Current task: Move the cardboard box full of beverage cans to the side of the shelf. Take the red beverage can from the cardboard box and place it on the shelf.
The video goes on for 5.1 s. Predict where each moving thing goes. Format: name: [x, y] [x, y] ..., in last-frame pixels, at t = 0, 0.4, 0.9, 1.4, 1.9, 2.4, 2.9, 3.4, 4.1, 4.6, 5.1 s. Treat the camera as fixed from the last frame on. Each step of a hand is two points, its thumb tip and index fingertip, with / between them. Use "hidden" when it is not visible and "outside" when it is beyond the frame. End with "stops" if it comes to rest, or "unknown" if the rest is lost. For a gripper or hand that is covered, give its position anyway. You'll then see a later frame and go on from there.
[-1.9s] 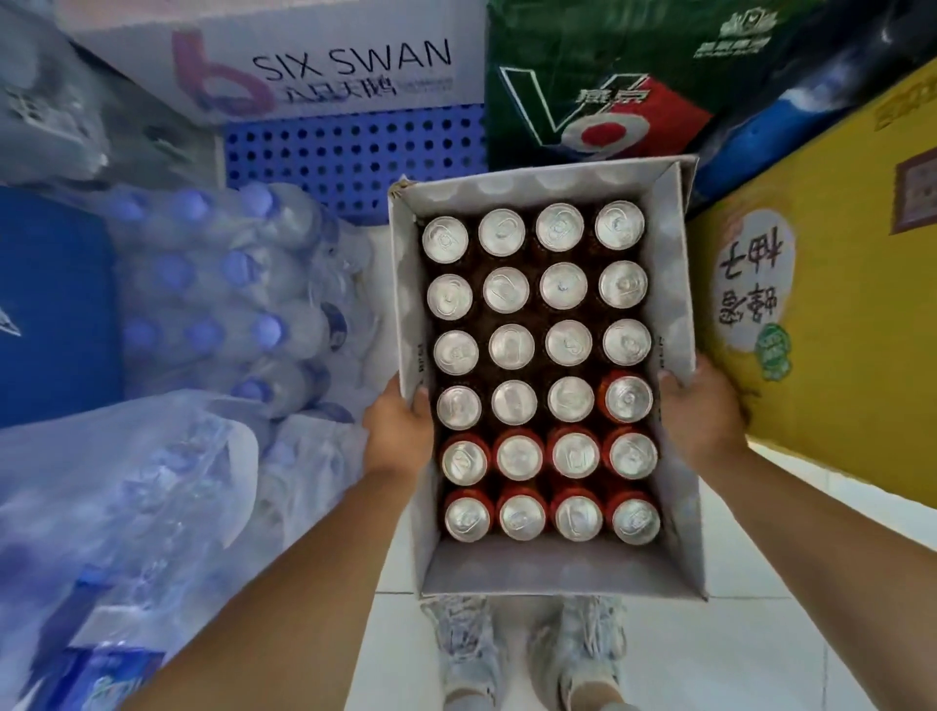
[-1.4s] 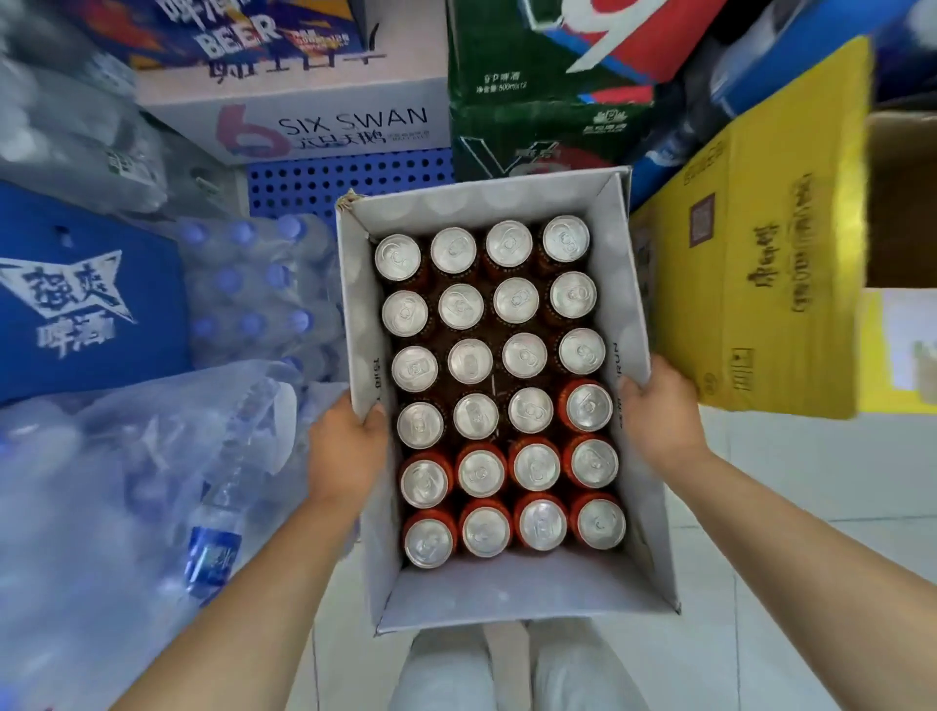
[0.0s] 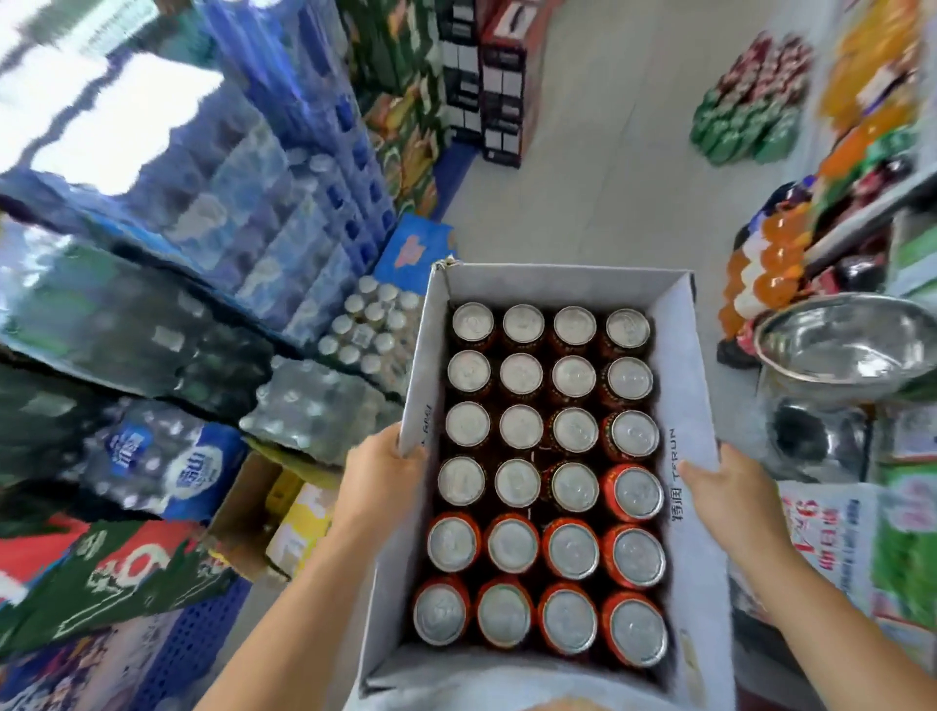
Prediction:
open cardboard box of cans: [549, 484] [579, 313] [642, 136] outside outside outside outside outside outside stops
red beverage can: [574, 487] [615, 255] [687, 42] outside outside outside outside outside outside outside outside
red beverage can: [517, 482] [575, 229] [655, 16] outside outside outside outside outside outside outside outside
red beverage can: [574, 430] [626, 217] [697, 17] outside outside outside outside outside outside stops
red beverage can: [521, 427] [584, 201] [664, 2] outside outside outside outside outside outside stops
red beverage can: [632, 434] [672, 229] [736, 27] outside outside outside outside outside outside stops
red beverage can: [572, 377] [634, 179] outside outside outside outside outside outside outside stops
red beverage can: [628, 380] [679, 191] [741, 0] outside outside outside outside outside outside stops
red beverage can: [521, 374] [591, 169] outside outside outside outside outside outside outside stops
left hand: [409, 450]/[412, 465] [498, 200]/[498, 209] outside/[590, 5] outside outside outside outside outside outside outside outside
right hand: [687, 463]/[684, 468] [715, 254]/[709, 257] [769, 35]/[772, 45] outside outside outside outside outside outside outside outside

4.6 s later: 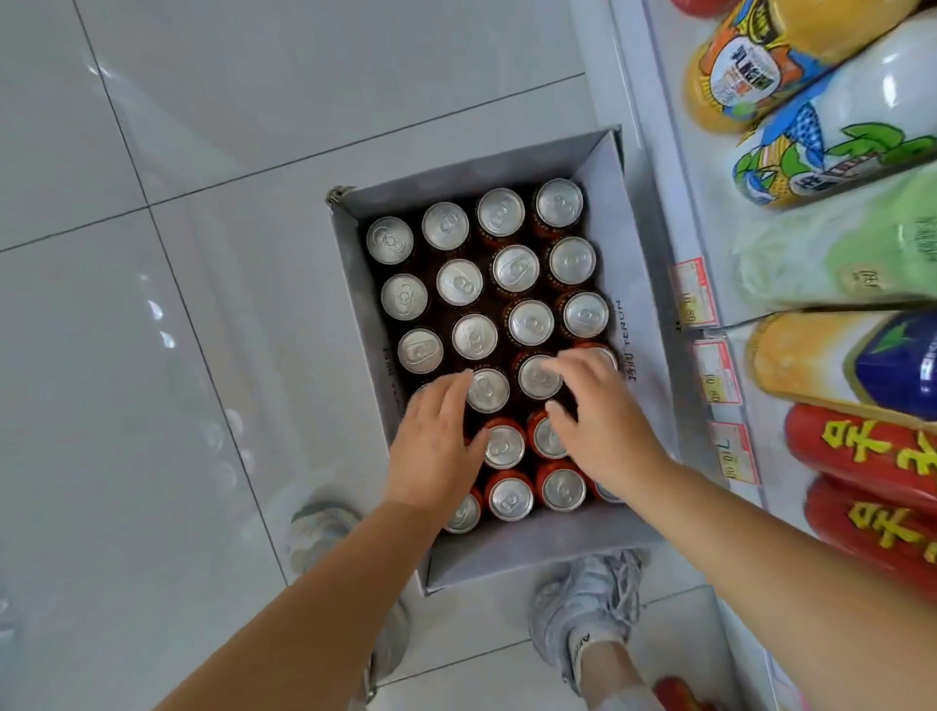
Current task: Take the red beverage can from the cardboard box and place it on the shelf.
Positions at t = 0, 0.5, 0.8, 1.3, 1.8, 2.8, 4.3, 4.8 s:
red beverage can: [539, 378] [534, 380] [585, 399] hidden hidden hidden hidden hidden
left hand: [486, 430]/[465, 374] [511, 406]/[493, 357] [530, 431]/[485, 353] unknown
right hand: [552, 404]/[543, 363] [524, 407]/[524, 350] [557, 433]/[572, 360] unknown

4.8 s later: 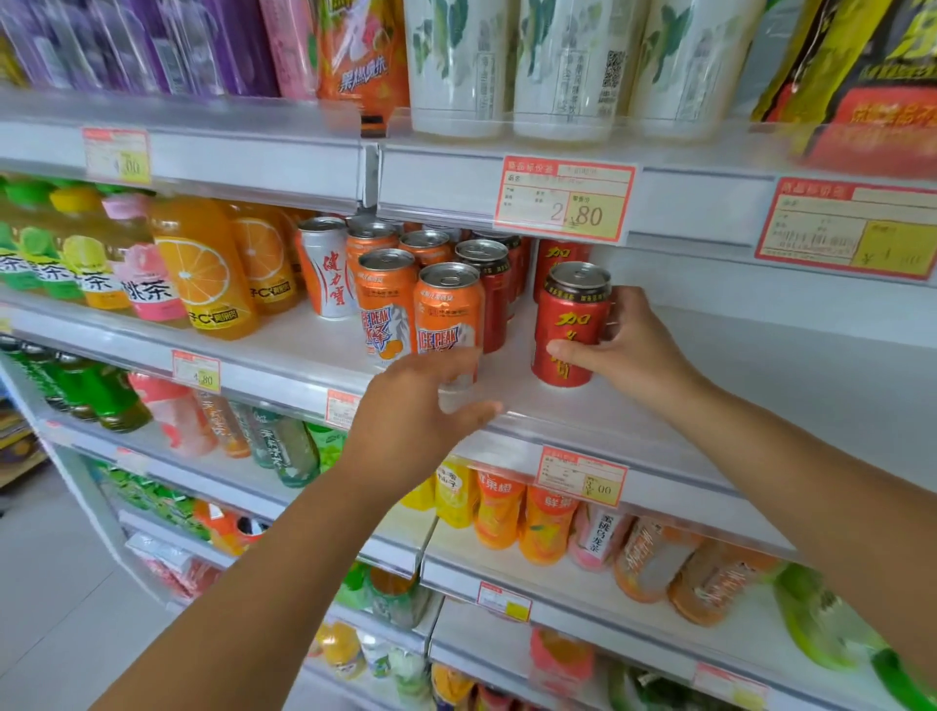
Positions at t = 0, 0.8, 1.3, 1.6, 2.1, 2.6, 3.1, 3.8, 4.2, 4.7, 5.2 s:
red beverage can: [570, 324] [546, 289] [542, 281] stops
red beverage can: outside outside outside outside outside outside outside outside [371, 590] [614, 360] [567, 343]
red beverage can: outside outside outside outside outside outside outside outside [281, 610] [451, 416] [428, 398]
left hand: [503, 406]/[487, 355] [498, 438]/[474, 405] [481, 433]/[470, 391] [371, 534]/[365, 498] outside outside outside outside [305, 633]/[294, 539] [487, 421]/[465, 344] [452, 389]/[432, 327]
right hand: [547, 348]/[588, 299] [531, 312]/[569, 279] [548, 331]/[575, 281] [477, 472]/[460, 440] outside outside outside outside/[333, 695] [356, 622]/[377, 518] [586, 355]/[633, 290] [533, 356]/[588, 280]

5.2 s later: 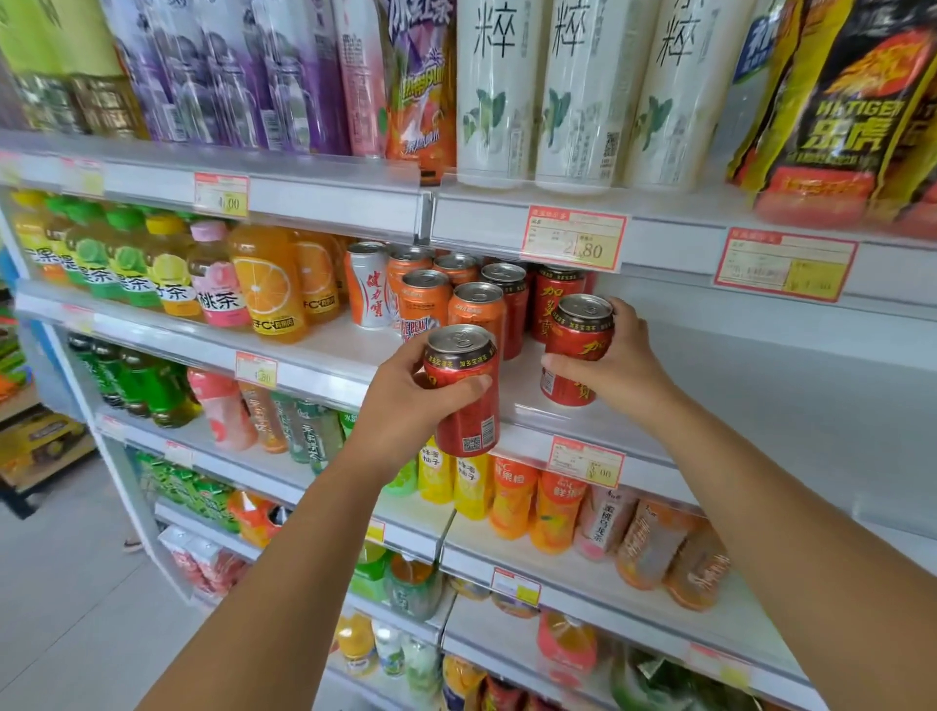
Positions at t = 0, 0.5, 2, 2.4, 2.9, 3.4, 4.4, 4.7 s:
red beverage can: [575, 350] [548, 326] [559, 301] stops
red beverage can: [463, 390] [449, 378] [538, 350] [537, 348] [534, 347] hidden hidden hidden
left hand: [483, 382]/[467, 333] [468, 373]/[453, 322] [491, 437]/[456, 381] [490, 439]/[455, 383] [489, 439]/[457, 382] [321, 684]/[314, 655] outside outside
right hand: [547, 360]/[593, 299] [526, 347]/[570, 303] [534, 379]/[560, 331] [522, 374]/[563, 336] [517, 369]/[559, 334] [383, 630]/[389, 606] outside outside

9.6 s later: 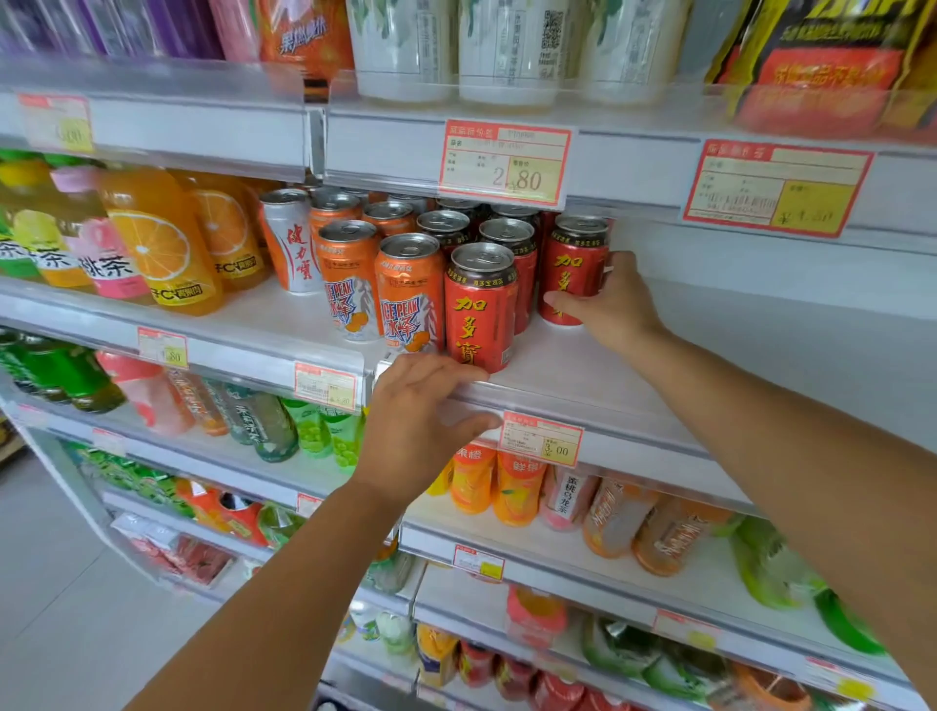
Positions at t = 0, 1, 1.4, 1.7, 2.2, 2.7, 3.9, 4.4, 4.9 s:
red beverage can: [574, 270] hidden hidden hidden hidden hidden [575, 235] [575, 235] hidden
red beverage can: hidden hidden outside outside outside outside [604, 325] [573, 307] [566, 289]
red beverage can: hidden hidden outside outside outside outside [444, 390] [449, 379] [449, 380]
left hand: [502, 415]/[484, 379] [262, 675]/[257, 638] outside outside outside outside [485, 409]/[460, 334] [482, 389]/[454, 315] [484, 387]/[452, 319]
right hand: [545, 297]/[595, 265] [317, 656]/[298, 627] outside outside outside outside/[321, 697] [576, 336]/[630, 258] [561, 327]/[602, 261] [536, 311]/[590, 270]

